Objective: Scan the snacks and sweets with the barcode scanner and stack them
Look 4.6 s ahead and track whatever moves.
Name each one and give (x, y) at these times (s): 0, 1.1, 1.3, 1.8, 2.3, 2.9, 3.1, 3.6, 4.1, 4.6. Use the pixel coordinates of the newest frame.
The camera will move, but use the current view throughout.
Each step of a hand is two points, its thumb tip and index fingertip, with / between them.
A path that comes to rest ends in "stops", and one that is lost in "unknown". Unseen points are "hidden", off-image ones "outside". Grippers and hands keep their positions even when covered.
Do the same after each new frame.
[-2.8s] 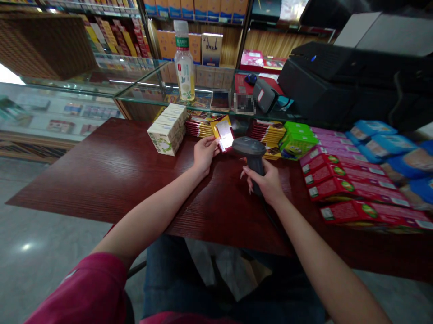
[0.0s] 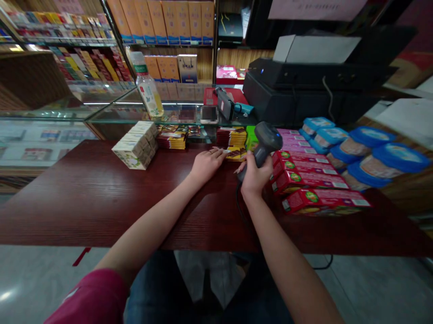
black handheld barcode scanner: (265, 146) (216, 156) (213, 158) (212, 159) (265, 143) (241, 146) (215, 155) (210, 158) (209, 160) (222, 149)
yellow and brown snack packet: (173, 135) (177, 132) (181, 137) (185, 138) (224, 150) (224, 146) hidden hidden hidden hidden
yellow and brown snack packet: hidden hidden hidden hidden (171, 137) (171, 137) (175, 135) (174, 134) (185, 142) (184, 138)
left hand: (222, 160)/(230, 154) (178, 138)/(179, 135) (183, 140)/(184, 139) (187, 143)/(187, 139) (214, 155)/(222, 149) (204, 150)/(213, 138) (170, 146)/(176, 133) (173, 142)/(175, 139) (186, 147)/(186, 148) (183, 147)/(185, 143)
right hand: (248, 149)/(254, 146) (206, 167)/(212, 162) (203, 171)/(210, 166) (202, 171)/(208, 166) (246, 147)/(254, 144) (229, 154)/(232, 151) (212, 166)/(212, 161) (205, 172)/(207, 163) (203, 173)/(207, 168) (214, 160)/(220, 158)

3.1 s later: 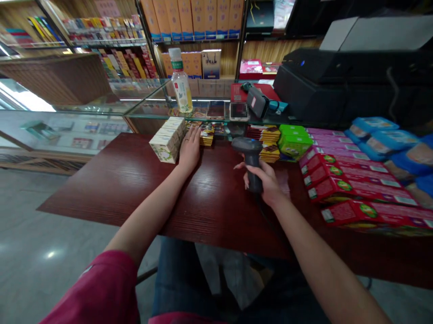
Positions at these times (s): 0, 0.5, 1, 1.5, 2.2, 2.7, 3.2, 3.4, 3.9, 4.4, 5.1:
black handheld barcode scanner: (250, 154) (244, 157) (242, 158) (259, 148) (313, 145) (250, 151) (237, 161) (240, 159) (243, 157) (316, 145) (276, 145)
yellow and brown snack packet: (205, 131) (206, 130) (217, 139) (217, 135) (272, 147) hidden hidden hidden hidden hidden hidden
yellow and brown snack packet: hidden hidden hidden hidden (204, 134) (207, 136) (212, 137) (216, 138) (218, 137) (269, 147) hidden
left hand: (198, 142)/(205, 130) (203, 138)/(204, 135) (216, 144)/(215, 145) (213, 144)/(215, 140) (259, 157)/(266, 144) (201, 144)/(205, 138) (208, 141)/(209, 141) (215, 142)/(214, 144) (214, 143)/(215, 142) (255, 153)/(264, 147) (211, 144)/(217, 126)
right hand: (247, 165)/(245, 160) (238, 170)/(239, 162) (236, 171)/(238, 167) (250, 159)/(254, 158) (293, 149)/(297, 150) (242, 165)/(248, 163) (232, 175)/(236, 171) (233, 174)/(237, 169) (237, 169)/(240, 164) (297, 147)/(300, 146) (259, 159)/(271, 151)

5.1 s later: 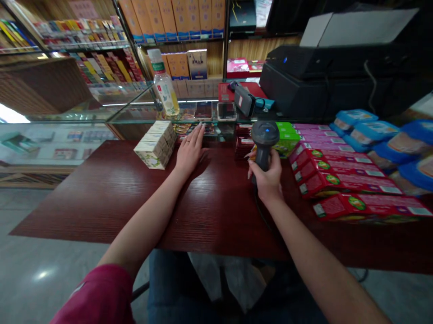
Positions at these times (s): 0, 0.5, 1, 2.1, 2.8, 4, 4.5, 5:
black handheld barcode scanner: (264, 144) (240, 153) (227, 162) (289, 140) (228, 159) (261, 142) (306, 139) (274, 139)
yellow and brown snack packet: (193, 136) (193, 134) (202, 141) (261, 139) hidden hidden hidden hidden
yellow and brown snack packet: hidden hidden hidden (192, 141) (194, 143) (208, 138) (266, 145) hidden
left hand: (201, 147)/(205, 128) (193, 141)/(197, 137) (200, 143)/(204, 143) (249, 153)/(259, 140) (190, 148)/(198, 142) (204, 145)/(203, 139) (253, 151)/(261, 144) (210, 152)/(218, 134)
right hand: (248, 159)/(260, 150) (233, 169)/(236, 161) (223, 179)/(226, 171) (268, 149)/(278, 144) (222, 175)/(225, 167) (248, 154)/(254, 155) (283, 145)/(288, 146) (260, 151)/(263, 153)

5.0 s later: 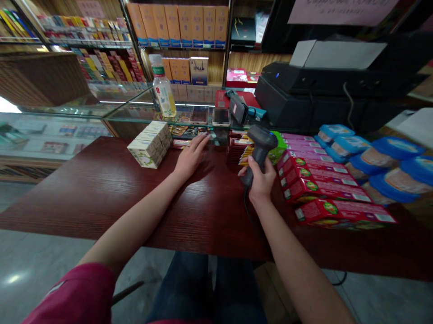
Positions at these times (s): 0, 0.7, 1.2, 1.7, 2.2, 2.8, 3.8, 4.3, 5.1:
black handheld barcode scanner: (260, 146) (221, 161) (218, 162) (214, 165) (247, 148) (283, 147) (204, 175) (213, 168) (219, 163)
yellow and brown snack packet: (181, 143) (196, 148) (189, 142) (198, 145) (204, 137) (248, 142) hidden hidden hidden
small cream and green carton: (143, 155) (143, 155) (143, 155) (143, 155) (143, 155) (143, 155) (145, 152) (159, 158) (191, 150)
left hand: (203, 154)/(211, 138) (191, 154)/(195, 147) (180, 143)/(184, 141) (193, 152)/(193, 144) (195, 145)/(199, 135) (247, 153)/(255, 145) (156, 160)/(137, 152) (157, 157)/(155, 157) (195, 157)/(193, 144)
right hand: (248, 156)/(251, 158) (213, 172)/(220, 173) (212, 174)/(218, 170) (208, 177)/(213, 173) (235, 161)/(242, 160) (265, 153)/(272, 155) (205, 185)/(203, 185) (213, 178)/(212, 178) (217, 173)/(218, 172)

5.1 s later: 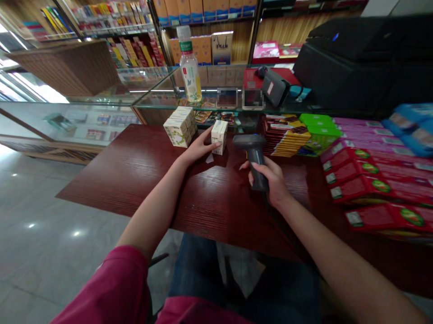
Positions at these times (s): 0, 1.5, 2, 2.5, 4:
black handheld barcode scanner: (253, 151) (322, 135) outside outside (235, 139)
small cream and green carton: (219, 137) (219, 136) (296, 173) (325, 163) (324, 149)
small cream and green carton: (176, 131) (176, 131) (176, 131) (176, 131) (191, 134)
left hand: (222, 145)/(220, 130) (223, 144)/(217, 135) (286, 177)/(292, 151) (318, 165)/(337, 149) (201, 140)/(182, 126)
right hand: (252, 162)/(251, 162) (293, 150)/(298, 139) (378, 193)/(392, 191) (384, 200)/(389, 197) (236, 149)/(233, 150)

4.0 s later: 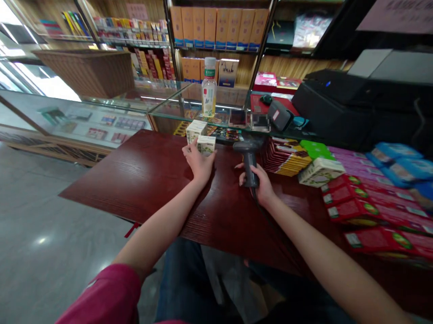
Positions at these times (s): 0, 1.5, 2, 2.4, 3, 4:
black handheld barcode scanner: (248, 156) (246, 171) (267, 160) (329, 148) (389, 170) (372, 170)
small cream and green carton: (206, 146) (220, 146) (225, 152) (232, 153) (273, 178) (336, 178)
left hand: (213, 152)/(197, 138) (221, 142)/(219, 147) (227, 154)/(225, 148) (229, 162)/(225, 145) (260, 183)/(264, 162) (298, 187)/(312, 165)
right hand: (249, 165)/(244, 165) (244, 185)/(243, 181) (260, 175)/(260, 173) (311, 159)/(313, 157) (350, 181)/(366, 174) (338, 183)/(350, 175)

